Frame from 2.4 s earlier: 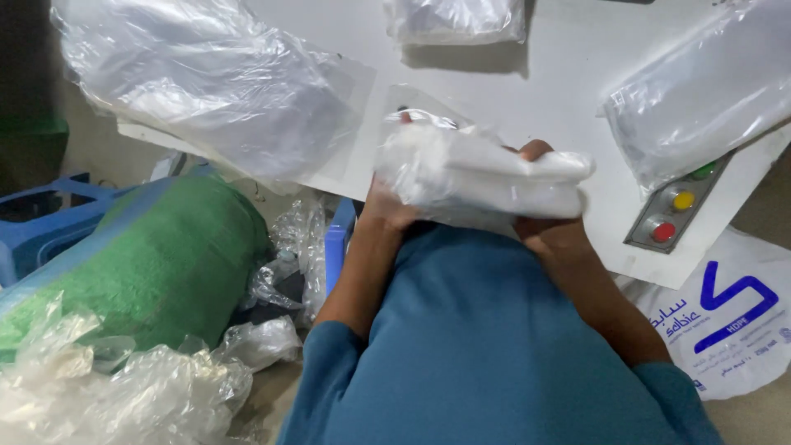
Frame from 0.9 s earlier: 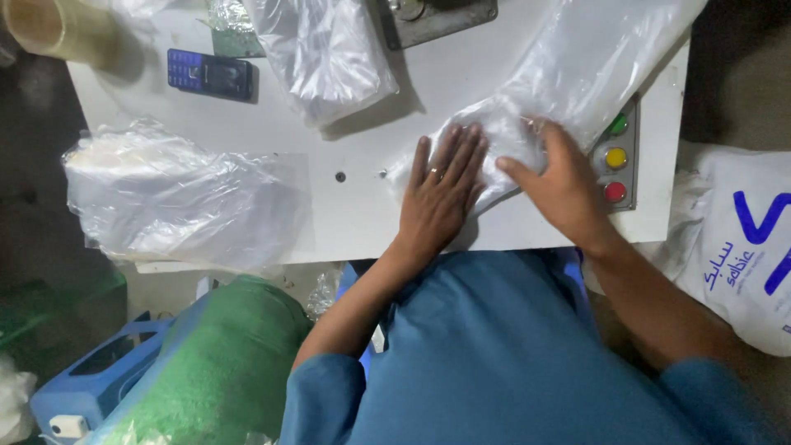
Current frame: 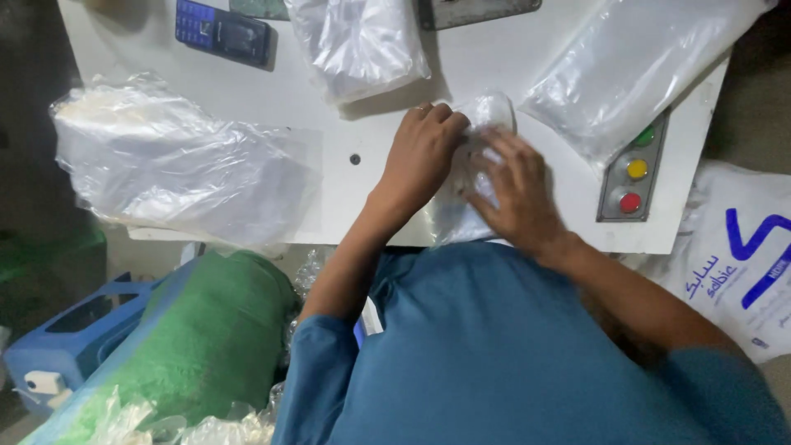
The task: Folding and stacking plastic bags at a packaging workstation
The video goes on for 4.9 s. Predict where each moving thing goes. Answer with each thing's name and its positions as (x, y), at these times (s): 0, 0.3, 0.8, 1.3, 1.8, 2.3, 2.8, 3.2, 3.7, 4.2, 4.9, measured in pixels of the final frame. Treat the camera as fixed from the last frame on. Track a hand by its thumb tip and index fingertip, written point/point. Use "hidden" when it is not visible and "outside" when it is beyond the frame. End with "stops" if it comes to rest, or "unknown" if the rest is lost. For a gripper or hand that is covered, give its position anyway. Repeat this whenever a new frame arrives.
folded bundle of clear plastic bags: (470, 167) (478, 196) (463, 185) (473, 135) (518, 157) (362, 25) (364, 46) stops
folded bundle of clear plastic bags: (637, 72) (637, 72) (637, 72) (637, 72) (637, 72) (549, 124) (512, 143) (524, 195) (519, 196) (524, 186) (534, 137)
left hand: (470, 139)/(469, 131) (468, 156)/(459, 145) (459, 196)/(445, 191) (495, 177)/(488, 182) (520, 153)/(517, 141) (390, 32)/(369, 20) (510, 127)/(514, 89) (528, 163)/(524, 129) (515, 154)/(506, 147) (522, 161)/(507, 156) (560, 184)/(559, 195)
right hand: (461, 195)/(479, 156) (481, 160)/(492, 144) outside unknown

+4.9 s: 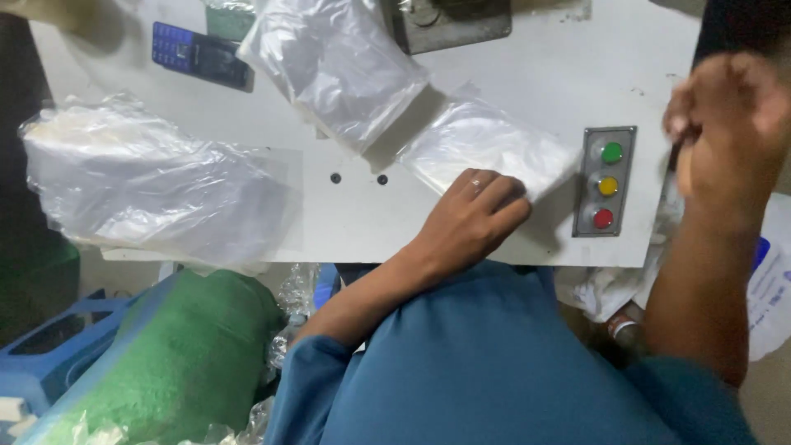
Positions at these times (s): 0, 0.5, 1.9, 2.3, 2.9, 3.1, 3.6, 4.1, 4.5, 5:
folded bundle of clear plastic bags: (492, 151) (482, 190) (304, 120) stops
stack of clear plastic bags: hidden hidden hidden (213, 1) (445, 134) (455, 93) stops
stack of clear plastic bags: hidden hidden hidden hidden (606, 252) (484, 285) (473, 275) (434, 154) (431, 182) (450, 172)
left hand: (516, 197)/(516, 208) (445, 170)/(436, 153) unknown
right hand: (710, 62)/(706, 99) (498, 160)/(513, 128) unknown

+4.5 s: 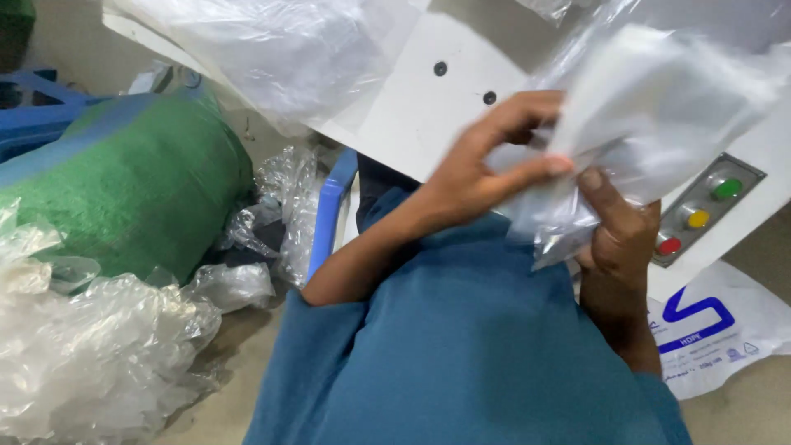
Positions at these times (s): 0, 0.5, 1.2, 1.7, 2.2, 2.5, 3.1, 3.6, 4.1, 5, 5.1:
stack of clear plastic bags: (655, 25) (655, 25) (655, 25) (655, 25) (655, 25) (655, 25) (655, 25) (655, 25) (655, 25) outside (754, 276)
stack of clear plastic bags: (643, 136) (661, 133) (650, 127) (594, 121) (617, 193) (674, 178) (627, 181) (578, 185) (635, 154) (705, 131) (717, 128)
single clear plastic wrapper bag: hidden (328, 24) (378, 29) (418, 78) (497, 75) (461, 86) (540, 127) (643, 128) (654, 175) hidden hidden
left hand: (539, 156)/(550, 106) (328, 34)/(311, 36) (378, 38)/(370, 40) (488, 107)/(485, 96) (586, 183)/(608, 141) (468, 104)/(457, 107) (557, 69)/(553, 109) (644, 196)/(655, 192) (734, 320)/(750, 306) (682, 262)/(695, 205) (637, 298)/(627, 262)
right hand: (584, 181)/(607, 154) (652, 176)/(652, 174) (604, 162)/(688, 115) (567, 140)/(601, 114) (565, 208)/(612, 141) (636, 180)/(704, 140) (616, 173)/(648, 149) (608, 192)/(606, 182) (580, 219)/(593, 181) outside (690, 293)/(664, 270)

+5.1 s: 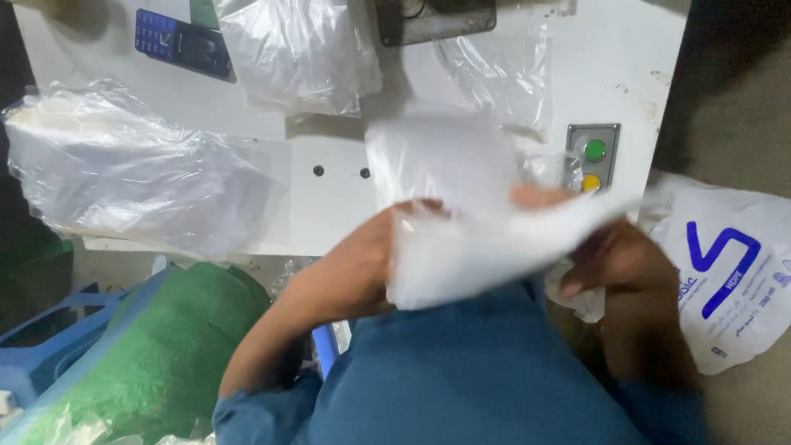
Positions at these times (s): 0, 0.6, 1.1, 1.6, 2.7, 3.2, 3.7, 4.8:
stack of clear plastic bags: (507, 247) (469, 275) (560, 179) (467, 162) (437, 169) (430, 174) (472, 236) (456, 186)
left hand: (453, 297)/(451, 269) (421, 287)/(412, 223) (505, 166)/(508, 149) (436, 153)/(439, 130) (418, 182)/(404, 144) (419, 198)/(392, 154) (351, 263)/(368, 251) (221, 189)/(220, 200)
right hand: (567, 261)/(551, 248) (506, 267)/(448, 244) (618, 195)/(592, 176) (467, 210)/(485, 174) (448, 178)/(465, 129) (434, 180)/(477, 164) (494, 205)/(471, 206) (447, 215)/(456, 181)

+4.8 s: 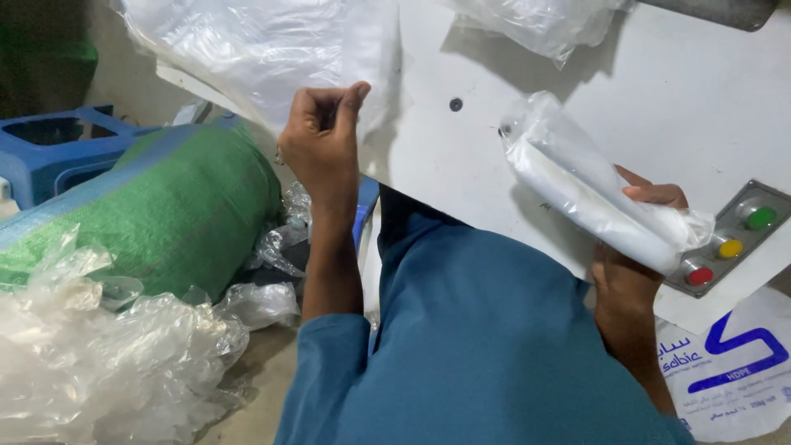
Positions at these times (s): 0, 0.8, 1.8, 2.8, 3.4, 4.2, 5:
stack of clear plastic bags: (596, 192) (569, 227) (591, 231) (573, 227) (603, 152) (576, 181) (548, 206)
single clear plastic wrapper bag: (346, 62) (420, 100) (531, 138) (547, 138) (608, 147) (591, 164) (548, 206)
left hand: (360, 86)/(349, 97) (465, 130)/(451, 131) (591, 166)/(592, 162) (683, 187)/(681, 179) (707, 298)/(697, 279) (624, 155)/(638, 135) (582, 171)/(591, 147)
right hand: (606, 227)/(633, 195) (621, 259)/(608, 212) (652, 309)/(662, 238) (625, 251)/(628, 246) (666, 239)/(652, 241) (619, 194)/(671, 168) (594, 187)/(619, 162)

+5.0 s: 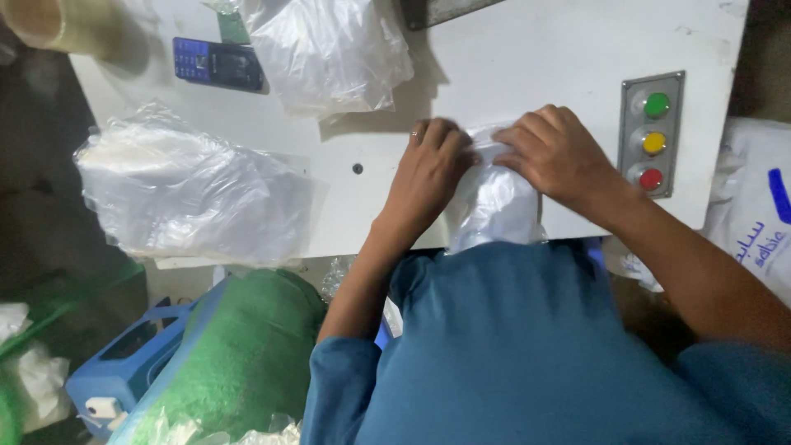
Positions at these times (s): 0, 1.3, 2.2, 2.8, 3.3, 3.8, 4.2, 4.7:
stack of clear plastic bags: (494, 192) (486, 134) (494, 104) (318, 35) (318, 35) (318, 35) (318, 35) hidden
single clear plastic wrapper bag: (494, 192) (486, 134) (494, 104) (318, 35) (318, 35) (318, 35) (318, 35) hidden
stack of clear plastic bags: hidden hidden hidden hidden outside (507, 124) (489, 162) (489, 162)
stack of clear plastic bags: hidden hidden hidden hidden hidden hidden (516, 331) (497, 291)
left hand: (475, 160)/(466, 140) (532, 174)/(524, 181) (291, 124)/(295, 119) outside outside (486, 95)/(467, 52) (461, 289)/(442, 266) (465, 337)/(440, 271)

